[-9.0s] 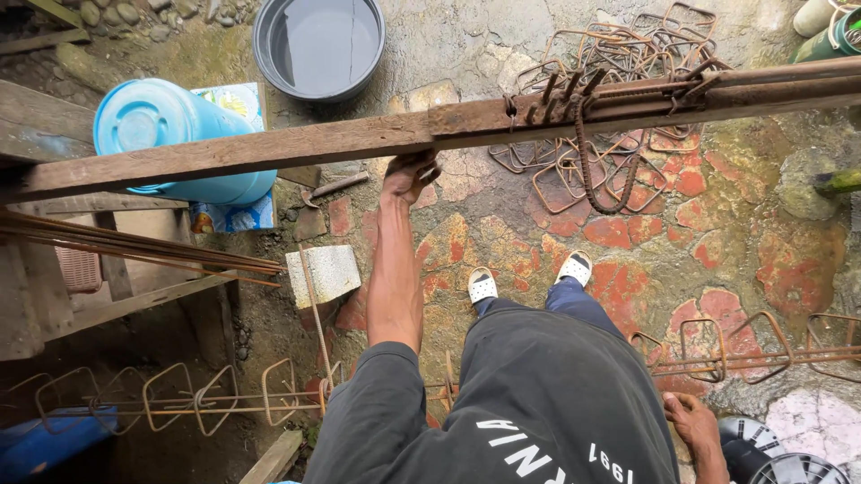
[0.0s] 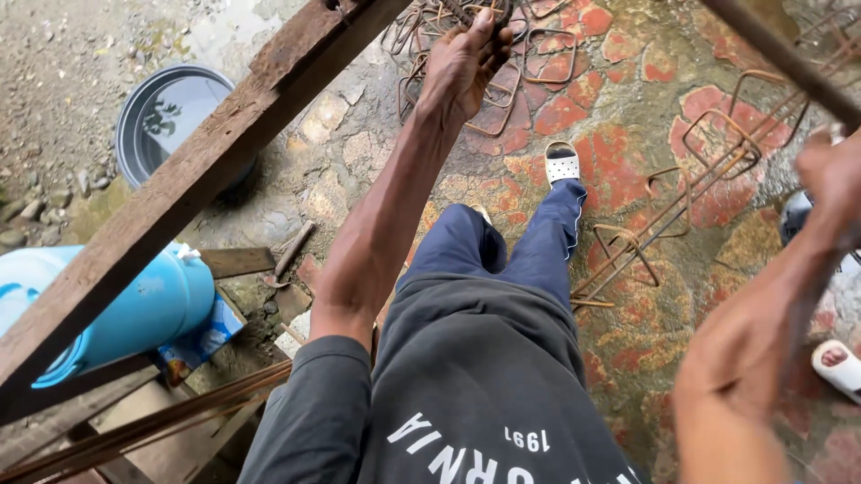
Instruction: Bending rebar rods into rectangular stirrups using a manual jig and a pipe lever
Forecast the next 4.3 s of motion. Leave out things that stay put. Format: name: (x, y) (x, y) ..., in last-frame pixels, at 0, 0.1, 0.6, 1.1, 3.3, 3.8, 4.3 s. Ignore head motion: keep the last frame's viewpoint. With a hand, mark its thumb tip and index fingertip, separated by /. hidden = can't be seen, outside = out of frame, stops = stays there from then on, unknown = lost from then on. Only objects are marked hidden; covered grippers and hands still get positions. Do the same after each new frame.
bent ribbed rebar rod: (491, 7) (496, 10) outside (444, 25) (442, 26) (441, 35) (433, 47)
long rusty pipe lever: (783, 58) (766, 83) (677, 80) (630, 78) hidden hidden (695, 263)
left hand: (491, 13)/(494, 16) (494, 15)/(495, 20) (510, 29)/(509, 42) (505, 57)/(498, 67) (498, 62)/(495, 62) (495, 74)/(492, 70) (454, 122)/(460, 123)
right hand: (817, 123)/(850, 130) (793, 152)/(835, 159) (746, 195)/(805, 201) (705, 202)/(734, 209) unknown

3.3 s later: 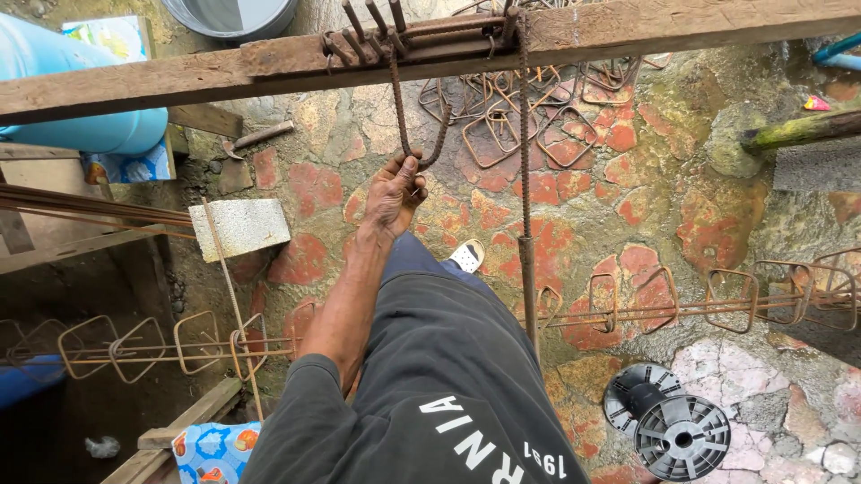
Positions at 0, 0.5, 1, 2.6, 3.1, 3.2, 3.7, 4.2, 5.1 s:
bent ribbed rebar rod: (398, 101) (399, 103) (387, 108) (410, 72) (359, 63) (333, 64) (348, 65) (360, 84) (362, 91)
long rusty pipe lever: hidden hidden (504, 361) hidden hidden hidden (719, 5) (724, 18) (735, 11)
left hand: (413, 159)/(417, 154) (412, 162)/(416, 156) (365, 171)/(370, 174) (394, 67)/(412, 68) (279, 14)/(376, 39) (308, 58)/(356, 83) (340, 89)/(364, 97) (354, 106)/(376, 114) (355, 104)/(378, 111)

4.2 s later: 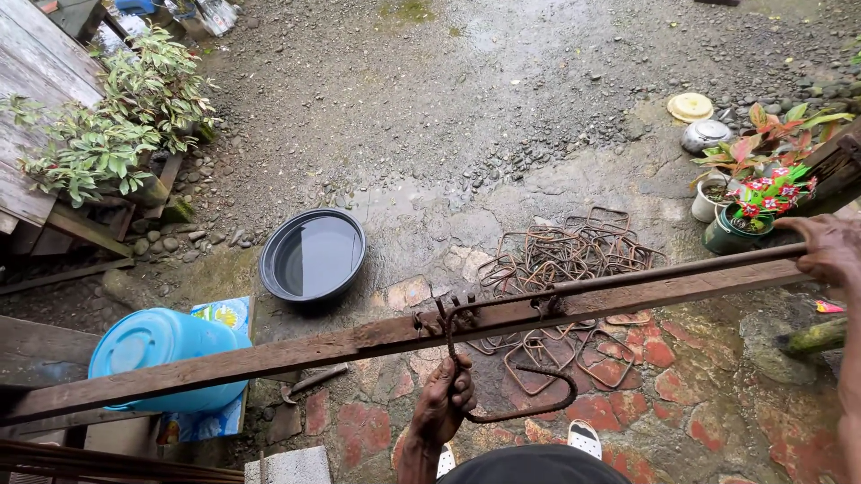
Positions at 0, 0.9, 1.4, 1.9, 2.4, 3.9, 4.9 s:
bent ribbed rebar rod: (451, 342) (451, 346) (449, 343) (450, 341) (457, 346) (470, 346) (476, 347)
long rusty pipe lever: (706, 266) (711, 260) (705, 265) (699, 266) (700, 275) (703, 279) (669, 270)
left hand: (450, 360)/(467, 365) (449, 358)/(467, 362) (448, 355)/(466, 361) (450, 354)/(466, 361) (455, 359)/(475, 373) (469, 354)/(484, 367) (470, 358)/(486, 373)
right hand: (808, 260)/(771, 219) (791, 252)/(779, 211) (776, 260)/(762, 224) (756, 267)/(749, 247) (790, 267)/(761, 257) (772, 291)/(767, 246) (628, 371)/(621, 356)

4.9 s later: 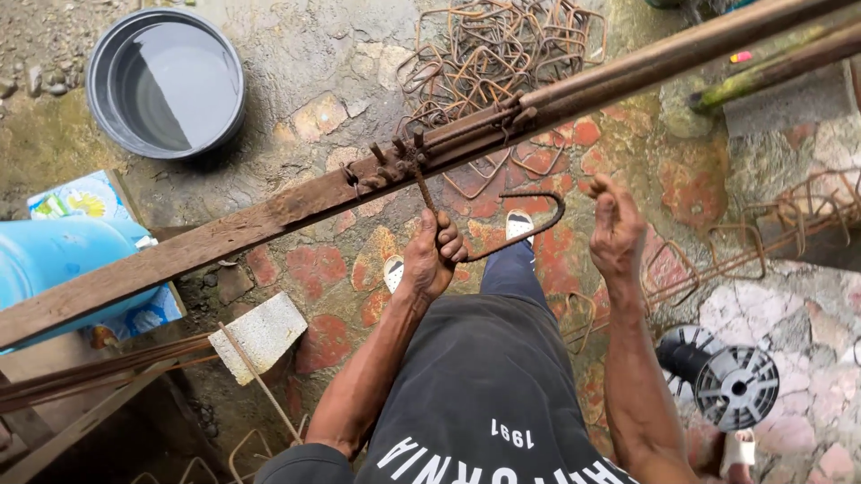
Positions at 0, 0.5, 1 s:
right hand: (607, 197)/(595, 177) (540, 156)/(532, 188) (537, 172)/(542, 210)

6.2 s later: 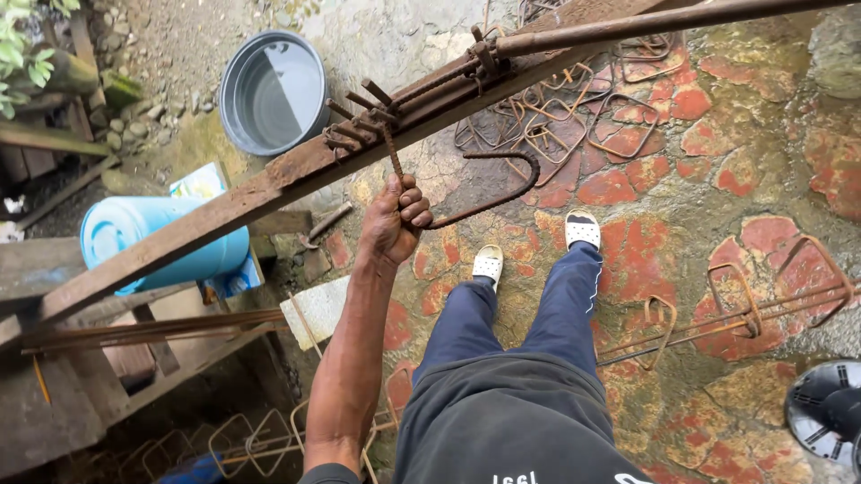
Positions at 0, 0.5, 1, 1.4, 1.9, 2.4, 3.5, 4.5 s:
bent ribbed rebar rod: (394, 157) (388, 153) (379, 139) (397, 138) (397, 157) (390, 150) (400, 160) (390, 154)
long rusty pipe lever: hidden hidden (738, 252) (580, 286) (560, 273) (550, 265) (575, 327) (622, 338)
left hand: (391, 175)/(411, 180) (391, 168)/(400, 181) (392, 148)/(398, 166) (412, 154)/(413, 175) (396, 165)/(408, 177) (400, 160)/(406, 172) (398, 173)/(415, 180) (390, 170)/(405, 178)

